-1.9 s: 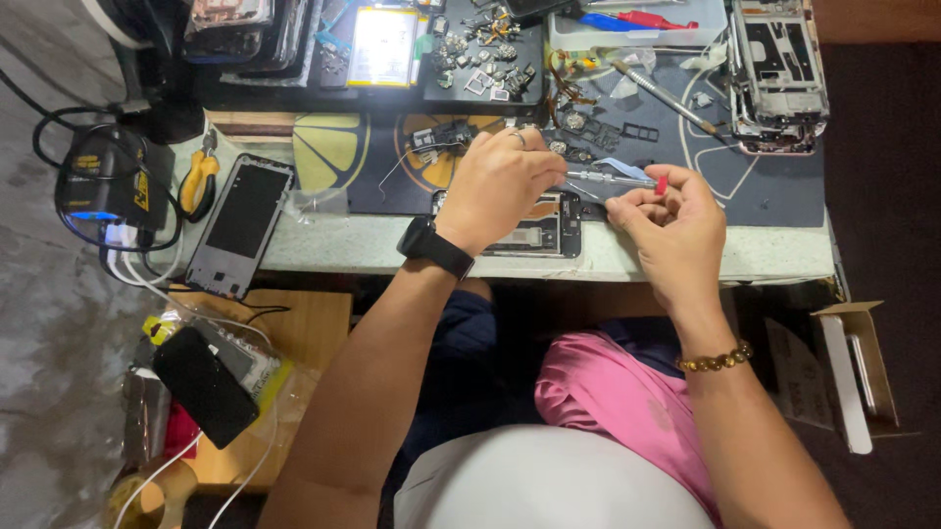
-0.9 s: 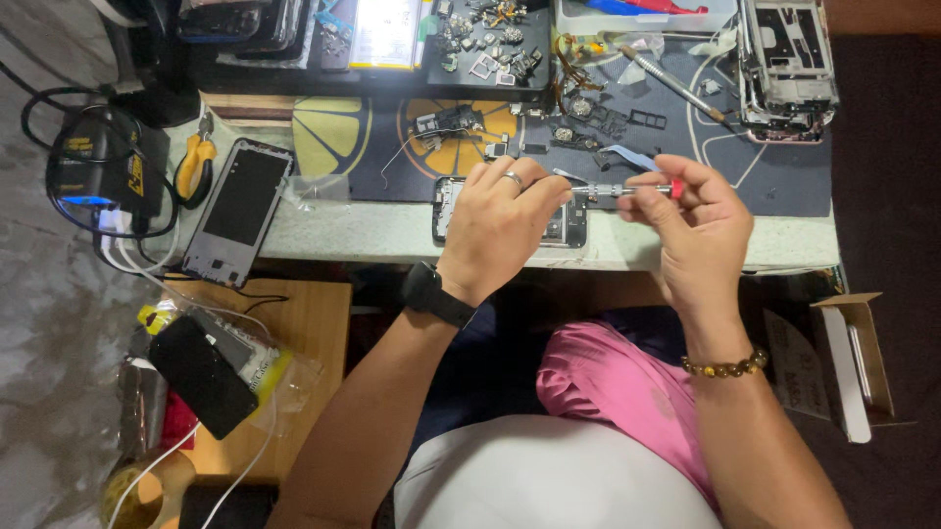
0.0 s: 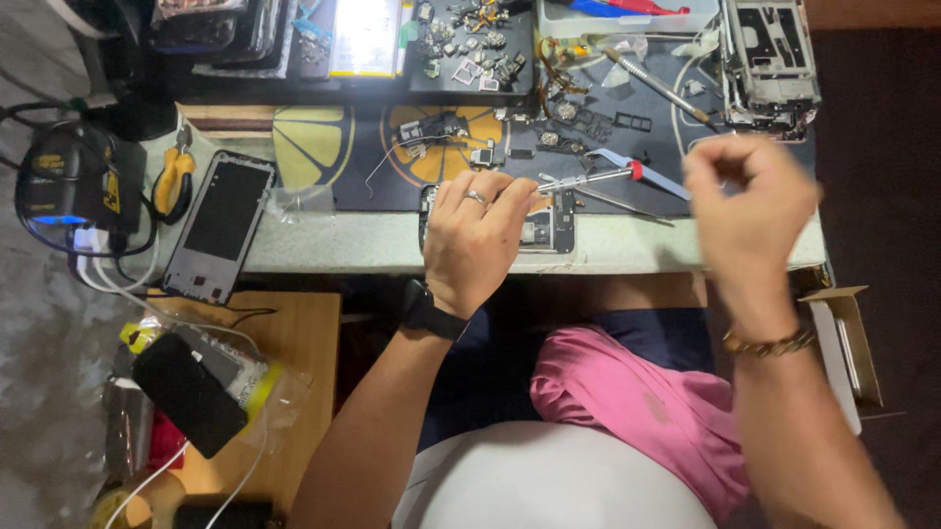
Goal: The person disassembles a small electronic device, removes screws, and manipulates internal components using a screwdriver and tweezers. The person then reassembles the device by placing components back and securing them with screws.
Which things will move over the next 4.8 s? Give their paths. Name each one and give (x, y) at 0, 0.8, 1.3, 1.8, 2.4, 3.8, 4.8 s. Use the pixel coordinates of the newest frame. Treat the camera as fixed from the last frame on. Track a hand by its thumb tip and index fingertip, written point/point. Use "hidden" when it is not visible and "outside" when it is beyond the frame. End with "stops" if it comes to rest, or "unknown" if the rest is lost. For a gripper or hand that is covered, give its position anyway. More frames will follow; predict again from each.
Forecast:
silver precision screwdriver with red cap: (588, 179) (586, 183) (598, 191) (637, 200) (642, 209) (671, 168) (608, 164)
left hand: (535, 201)/(531, 187) (536, 200)/(533, 192) (546, 209)/(544, 192) (571, 238)/(567, 223) (613, 278)/(599, 257) (502, 267)/(493, 224) (499, 262)/(486, 233)
right hand: (698, 164)/(704, 163) (779, 8)/(767, 22) (621, 188)/(617, 179) (643, 183)/(635, 189) (648, 197)/(640, 221) (644, 177)/(689, 143) (593, 179)/(609, 116)

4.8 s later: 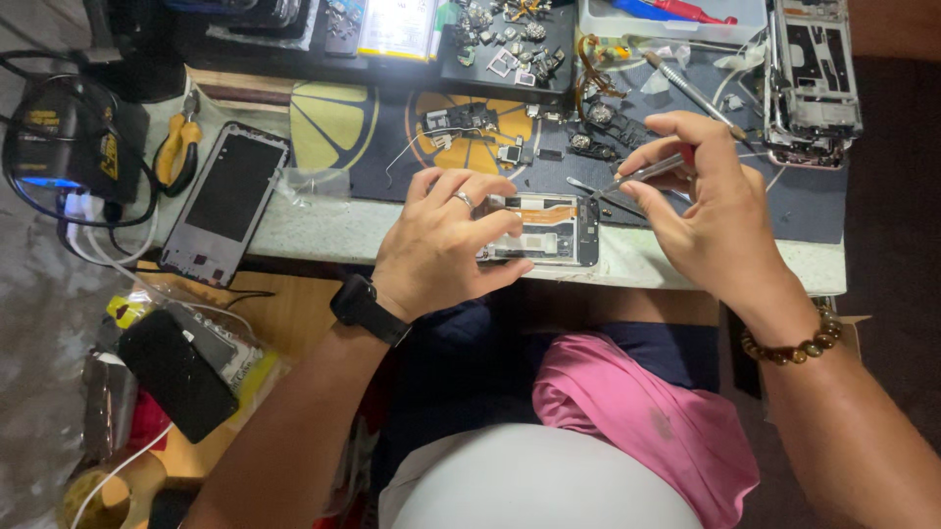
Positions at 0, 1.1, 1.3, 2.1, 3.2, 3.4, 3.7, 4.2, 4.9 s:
silver precision screwdriver with red cap: (650, 170) (590, 185) (599, 169) (596, 180) (613, 172) (626, 171) (624, 171) (634, 167) (666, 189)
left hand: (523, 264)/(512, 233) (523, 267)/(509, 237) (526, 265)/(511, 235) (525, 265)/(512, 237) (525, 264)/(512, 235) (525, 264)/(509, 236) (522, 259)/(508, 237) (573, 202)/(570, 193) (574, 204)/(571, 185)
right hand: (631, 186)/(659, 120) (573, 197)/(580, 175) (588, 176)/(604, 156) (587, 174)/(611, 158) (603, 182)/(618, 149) (606, 181)/(622, 151) (605, 183)/(619, 150) (608, 184)/(629, 143) (646, 191)/(692, 160)

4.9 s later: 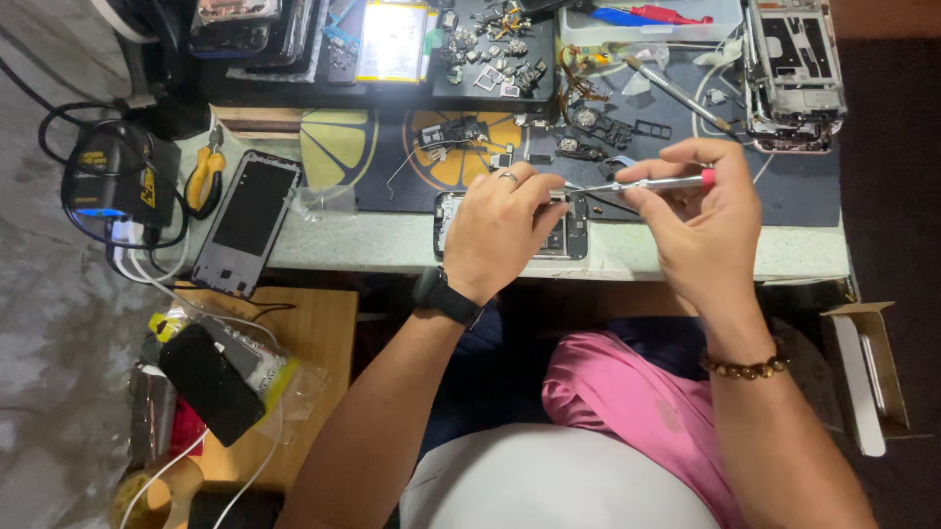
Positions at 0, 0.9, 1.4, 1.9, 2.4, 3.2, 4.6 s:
silver precision screwdriver with red cap: (647, 185) (651, 205) (649, 208) (651, 205) (648, 197) (631, 182) (590, 182)
left hand: (564, 206)/(560, 188) (557, 185)/(556, 180) (575, 127)/(572, 130) (567, 145)/(558, 144) (523, 264)/(504, 210) stops
right hand: (629, 189)/(668, 157) (645, 201)/(677, 179) (641, 204)/(672, 181) (645, 201)/(680, 182) (633, 200)/(675, 166) (610, 190)/(625, 159) (582, 183)/(617, 172)

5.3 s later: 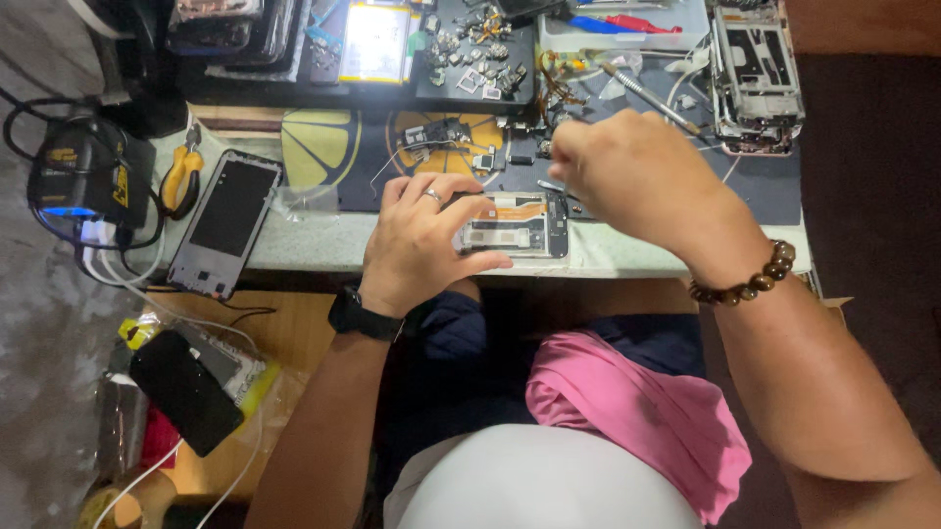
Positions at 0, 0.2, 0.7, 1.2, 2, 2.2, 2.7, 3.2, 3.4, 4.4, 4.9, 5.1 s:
silver precision screwdriver with red cap: (569, 179) (566, 178) (572, 172) (579, 171) (576, 177) (576, 175) (583, 172) (595, 168) (594, 174) (584, 202) stops
left hand: (508, 262)/(488, 207) (506, 261)/(487, 209) (506, 262)/(487, 209) (507, 261)/(487, 208) (507, 260)/(488, 209) (507, 259)/(488, 208) (507, 261)/(484, 207) (526, 250)/(514, 218) (518, 237)/(511, 221) (509, 220)/(506, 212) (508, 220)/(502, 210) (501, 187)/(497, 183)
right hand: (554, 179)/(571, 163) (555, 178)/(573, 166) (561, 176)/(572, 153) (571, 181)/(573, 159) (566, 185)/(585, 176) (566, 186)/(575, 166) (576, 184)/(579, 153) (577, 183)/(589, 133) (576, 188)/(592, 135) (575, 205)/(610, 173) stops

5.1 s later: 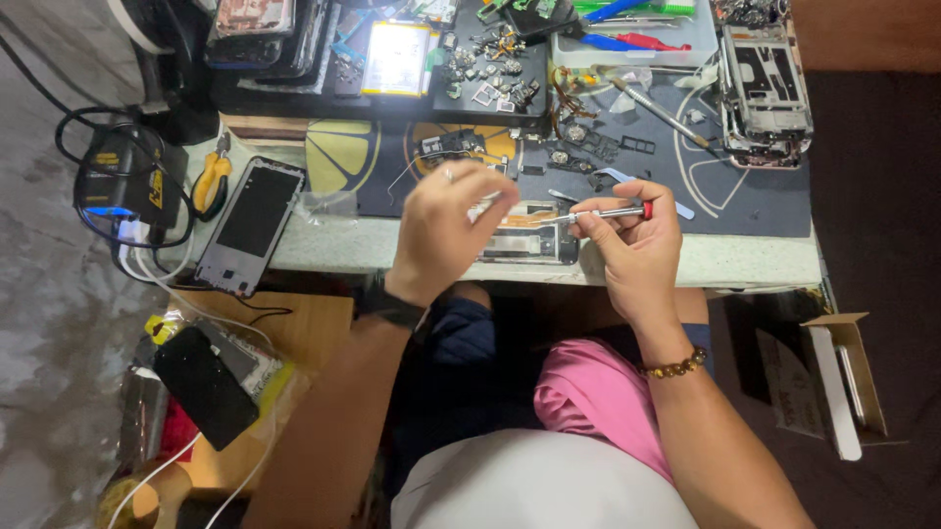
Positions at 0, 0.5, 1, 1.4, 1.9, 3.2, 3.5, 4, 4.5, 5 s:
silver precision screwdriver with red cap: (591, 215) (593, 216) (592, 215) (617, 201) (615, 200) (586, 204) stops
left hand: (511, 194)/(507, 190) (522, 57)/(520, 64) (528, 127)/(505, 134) (525, 261)/(517, 222) stops
right hand: (587, 213)/(619, 187) (586, 219)/(616, 194) (587, 216)/(616, 192) (598, 209)/(630, 168) (599, 208)/(618, 168) (576, 211)/(601, 200) (574, 209)/(619, 198) (574, 203)/(580, 205) (577, 207)/(583, 201) (572, 204)/(589, 197)

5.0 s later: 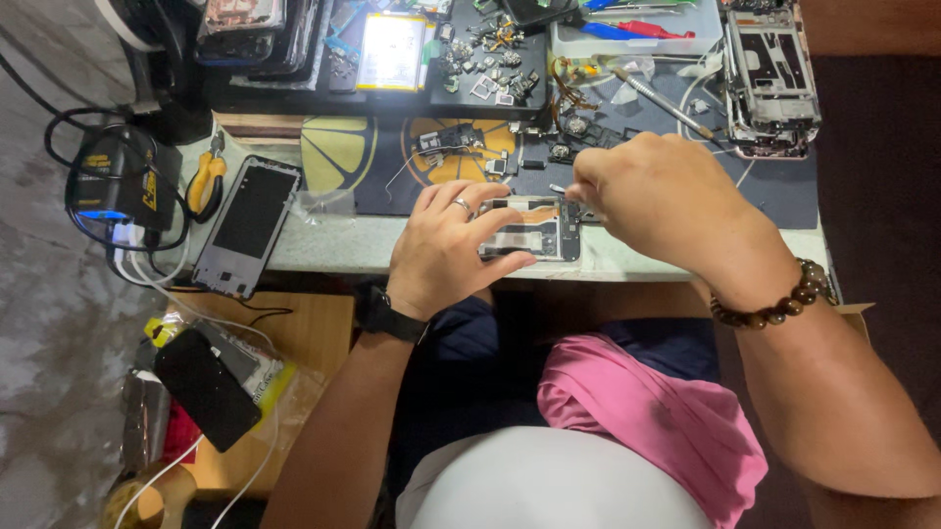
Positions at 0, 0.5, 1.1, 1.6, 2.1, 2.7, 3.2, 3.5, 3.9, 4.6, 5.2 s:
silver precision screwdriver with red cap: (585, 204) (588, 204) (590, 204) (613, 199) (635, 224) (624, 228) (624, 227) (625, 227) (624, 230) (639, 205) (622, 211)
left hand: (528, 260)/(521, 219) (528, 260)/(518, 219) (529, 260)/(520, 221) (547, 257)/(529, 246) (559, 238)/(553, 214) (516, 174)/(518, 175) (509, 42)/(503, 49) (515, 54)/(507, 49) (512, 207)/(492, 179) (530, 254)/(523, 206) (532, 255)/(522, 205)
right hand: (577, 202)/(593, 195) (582, 199)/(601, 193) (596, 205)/(593, 197) (603, 209)/(613, 190) (635, 222)/(654, 213) (624, 226)/(640, 220) (623, 227)/(638, 219) (624, 227)/(638, 220) (621, 229)/(637, 221) (627, 201)/(644, 195) (607, 209)/(621, 204)

